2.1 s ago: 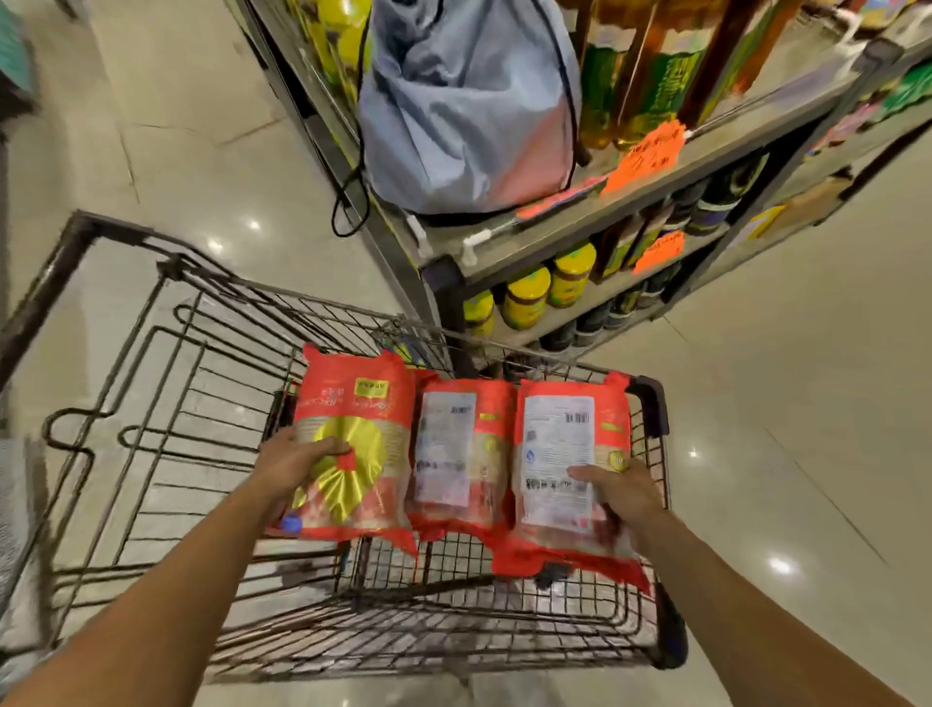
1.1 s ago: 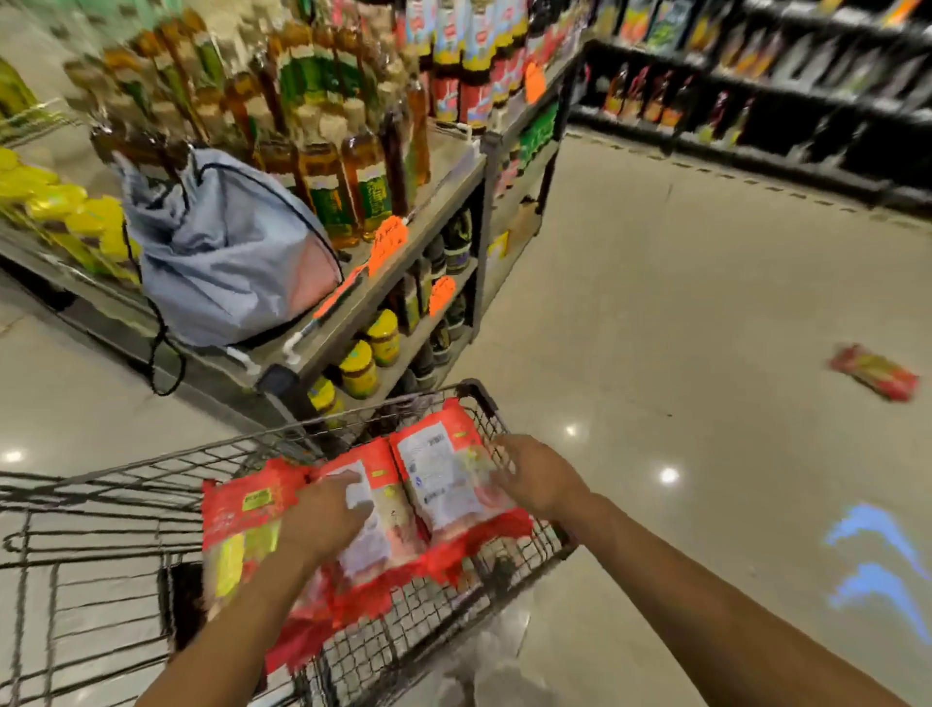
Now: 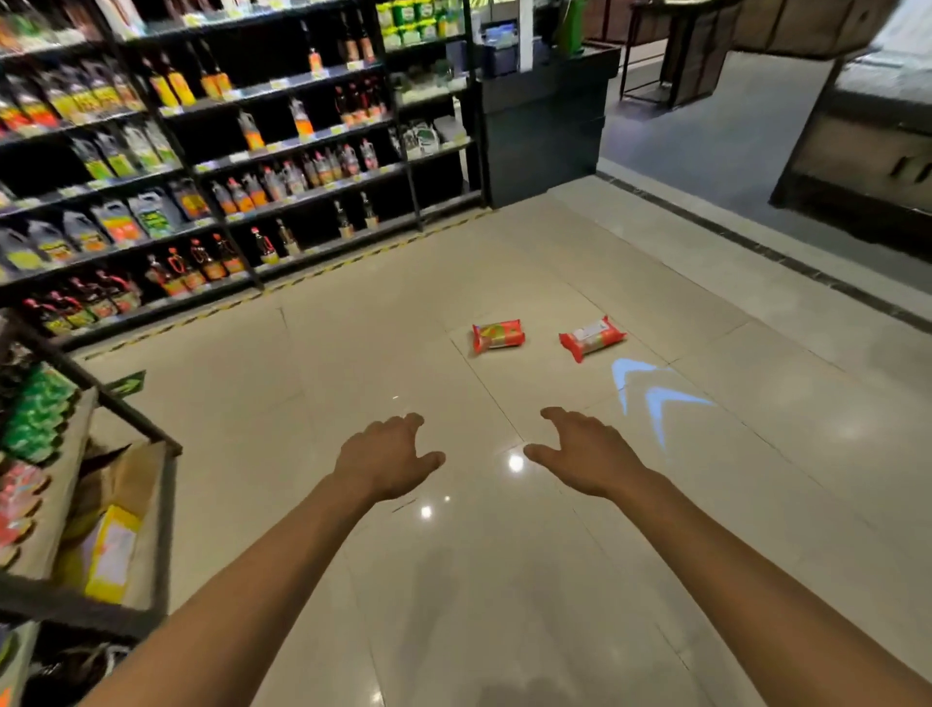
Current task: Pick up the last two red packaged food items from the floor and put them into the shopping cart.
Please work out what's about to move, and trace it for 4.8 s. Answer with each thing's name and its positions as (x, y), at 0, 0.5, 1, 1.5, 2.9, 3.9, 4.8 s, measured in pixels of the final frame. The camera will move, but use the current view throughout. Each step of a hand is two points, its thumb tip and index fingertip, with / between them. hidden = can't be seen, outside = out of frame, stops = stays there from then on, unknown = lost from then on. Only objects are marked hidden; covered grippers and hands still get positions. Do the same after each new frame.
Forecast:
red food packet: (498, 337) (498, 337) (498, 337) (498, 337) (494, 289) (421, 202) (380, 648)
red food packet: (591, 338) (591, 338) (591, 338) (591, 338) (570, 287) (481, 169) (313, 478)
left hand: (442, 451)/(418, 414) (475, 300)/(460, 289) (502, 238)/(492, 233) (512, 256)/(505, 256) (500, 283)/(496, 281) (420, 182)/(410, 192) (345, 639)/(322, 696)
right hand: (526, 445)/(544, 408) (536, 303)/(553, 292) (564, 238)/(572, 236) (576, 258)/(583, 260) (564, 280)/(574, 276) (472, 158)/(471, 164) (272, 493)/(245, 526)

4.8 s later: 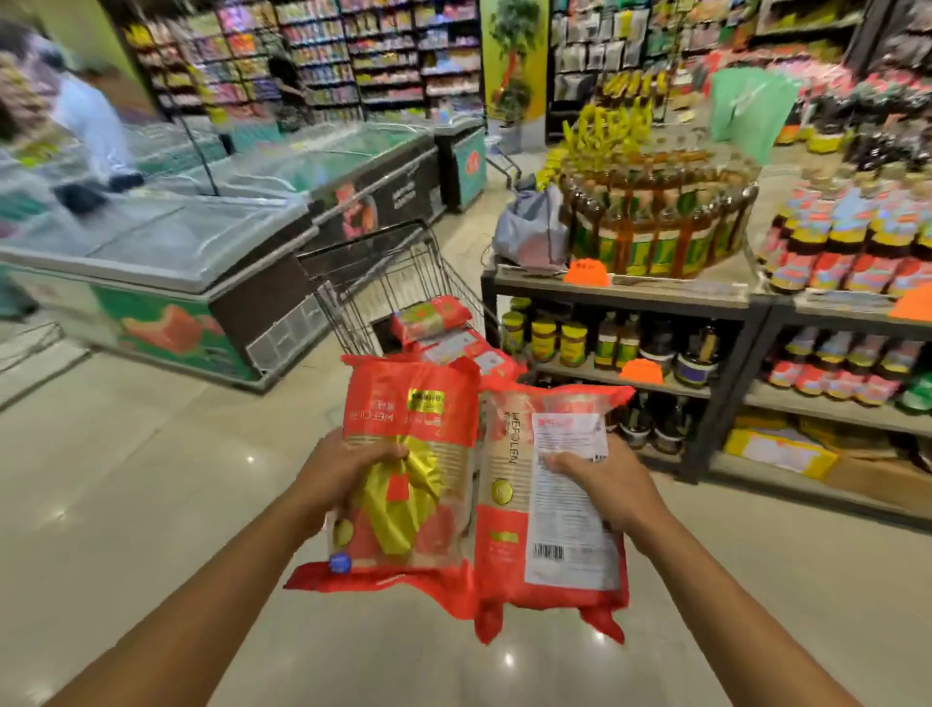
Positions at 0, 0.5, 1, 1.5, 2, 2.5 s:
red food packet: (400, 478) (246, 394) (287, 312) (390, 283) (441, 327) (442, 335)
red food packet: (552, 503) (360, 390) (360, 332) (430, 325) (465, 360) (464, 358)
left hand: (405, 451)/(398, 432) (250, 372)/(243, 370) (294, 298)/(295, 297) (395, 275)/(397, 280) (450, 316)/(447, 325) (447, 326)/(442, 328)
right hand: (543, 458)/(550, 445) (350, 358)/(351, 348) (358, 305)/(371, 310) (438, 306)/(451, 316) (471, 344)/(486, 360) (477, 343)/(505, 355)

